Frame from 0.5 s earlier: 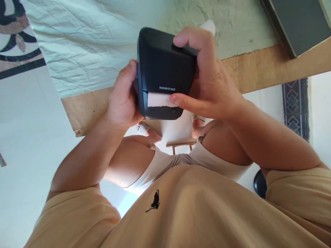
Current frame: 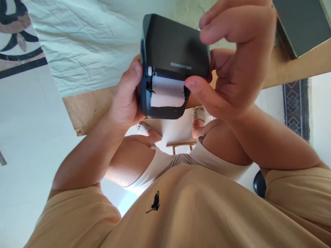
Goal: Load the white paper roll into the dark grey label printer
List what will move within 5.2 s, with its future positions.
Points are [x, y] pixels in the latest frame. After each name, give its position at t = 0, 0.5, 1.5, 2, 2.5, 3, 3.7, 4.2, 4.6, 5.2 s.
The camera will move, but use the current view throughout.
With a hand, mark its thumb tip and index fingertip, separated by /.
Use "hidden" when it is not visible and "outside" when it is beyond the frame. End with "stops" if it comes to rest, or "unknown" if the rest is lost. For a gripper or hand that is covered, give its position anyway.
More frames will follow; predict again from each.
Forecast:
dark grey label printer: [168, 72] [168, 73] [169, 78] [172, 80] [169, 81] [165, 83] stops
thin white paper roll with wide black core: [168, 90] [170, 77] [172, 80] [175, 85] [175, 87] [185, 78] [192, 74] [189, 86] [192, 80] [208, 73]
left hand: [139, 62]/[158, 61] [149, 71]/[156, 63] [156, 75]/[167, 65] [161, 80]/[169, 70] [156, 80]/[165, 66] [154, 74]/[166, 67] [154, 75]/[166, 63] unknown
right hand: [192, 85]/[199, 41] [210, 65]/[213, 45] [184, 85]/[182, 76] [183, 95]/[179, 74] [183, 95]/[183, 75] [194, 93]/[190, 65] [205, 83]/[185, 60] [198, 94]/[180, 75] [205, 90]/[186, 76] [191, 99]/[195, 77]

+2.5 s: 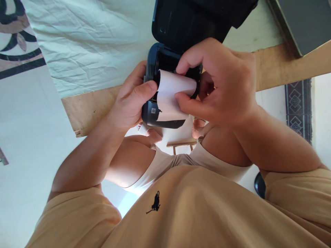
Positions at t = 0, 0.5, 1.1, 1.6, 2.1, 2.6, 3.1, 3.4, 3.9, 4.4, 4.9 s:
thin white paper roll with wide black core: [176, 88] [186, 79] [193, 75] [191, 87] [193, 81] [210, 74] [239, 73] [247, 64] [230, 59] [227, 60] [232, 60]
right hand: [184, 96]/[183, 76] [195, 95]/[191, 65] [207, 85]/[187, 60] [200, 96]/[181, 76] [207, 92]/[187, 76] [192, 101]/[197, 78] [205, 90]/[216, 78] [223, 75]/[217, 70] [218, 72]/[220, 54] [217, 69]/[216, 54] [219, 70]/[220, 58]

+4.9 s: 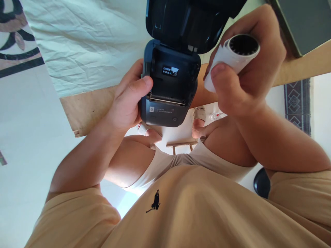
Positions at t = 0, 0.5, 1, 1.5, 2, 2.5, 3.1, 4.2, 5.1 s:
thin white paper roll with wide black core: [233, 59] [227, 51] [257, 32] [206, 65] stops
thick white paper roll with narrow core: hidden hidden hidden hidden [224, 45] [224, 45] hidden [221, 40] [231, 34]
right hand: [219, 69]/[220, 57] [215, 59]/[219, 52] [244, 42]/[234, 34] [206, 81]/[206, 54] [241, 40]/[242, 5] [245, 39]/[254, 3] [216, 72]/[203, 54] [218, 50]/[206, 36] [228, 47]/[230, 22]

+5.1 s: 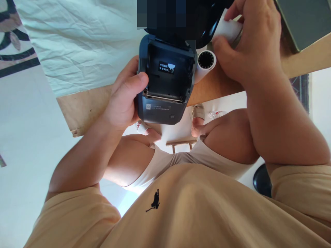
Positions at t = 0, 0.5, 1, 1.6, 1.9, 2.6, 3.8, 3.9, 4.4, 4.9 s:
thick white paper roll with narrow core: [228, 30] [231, 25] [237, 17] [243, 19] [243, 19] [231, 18] [231, 23] stops
right hand: [225, 44]/[226, 19] [231, 40]/[230, 9] [229, 36]/outside [228, 38]/[234, 3] [230, 35]/[235, 4] [225, 41]/[231, 1] [222, 44]/[222, 12] [222, 44]/[222, 15] [223, 45]/[223, 16] [223, 44]/[222, 18]

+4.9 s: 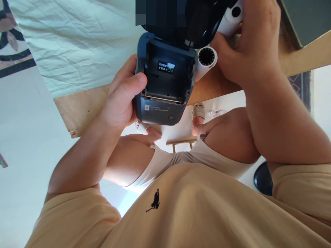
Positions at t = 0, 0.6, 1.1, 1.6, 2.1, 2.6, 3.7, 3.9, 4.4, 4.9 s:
right hand: [223, 41]/[221, 13] [221, 40]/[221, 14] [220, 42]/[218, 14] [220, 42]/[219, 9] [220, 43]/[217, 14] [222, 43]/[219, 20] [223, 43]/[223, 11] [229, 44]/[220, 14] [230, 40]/[222, 10] [230, 42]/[220, 16]

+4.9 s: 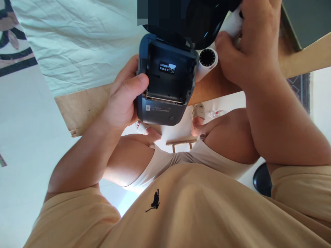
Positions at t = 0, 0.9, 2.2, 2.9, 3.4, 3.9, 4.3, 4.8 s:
thick white paper roll with narrow core: [232, 24] [234, 26] [233, 26] [234, 27] stops
right hand: [231, 43]/[222, 17] [224, 41]/[219, 28] [224, 41]/[220, 27] [224, 43]/[220, 26] [224, 48]/[218, 31] [223, 49]/[218, 35] [226, 48]/[219, 32] [225, 46]/[220, 30]

